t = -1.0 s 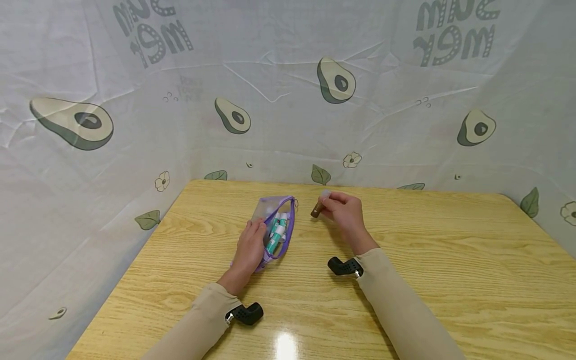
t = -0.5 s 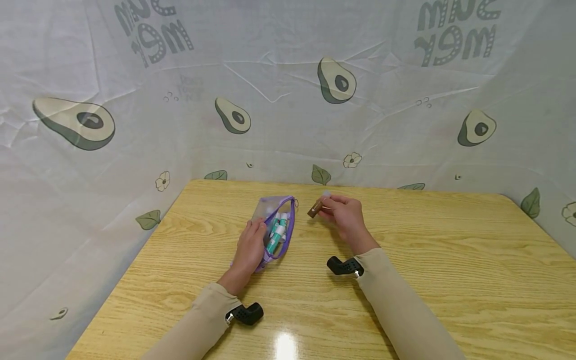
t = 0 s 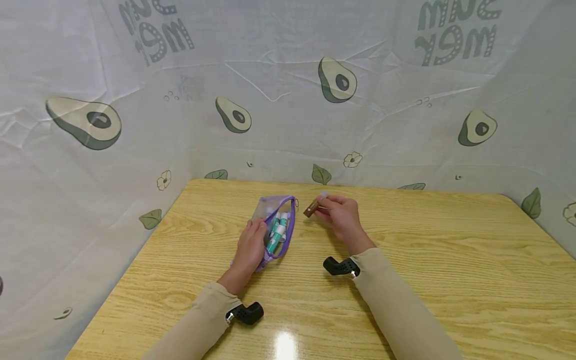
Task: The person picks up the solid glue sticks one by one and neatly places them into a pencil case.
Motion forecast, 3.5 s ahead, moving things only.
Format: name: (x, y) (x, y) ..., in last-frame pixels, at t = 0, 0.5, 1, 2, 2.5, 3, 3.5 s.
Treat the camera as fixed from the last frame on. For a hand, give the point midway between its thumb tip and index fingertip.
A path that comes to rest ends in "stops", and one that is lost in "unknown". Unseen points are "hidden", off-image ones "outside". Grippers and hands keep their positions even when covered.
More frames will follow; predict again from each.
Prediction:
brown glue stick: (314, 205) (297, 210) (287, 211) (285, 207) (285, 207) (287, 213) (288, 215)
right hand: (325, 197) (308, 201) (297, 203) (296, 201) (297, 202) (298, 211) (300, 210)

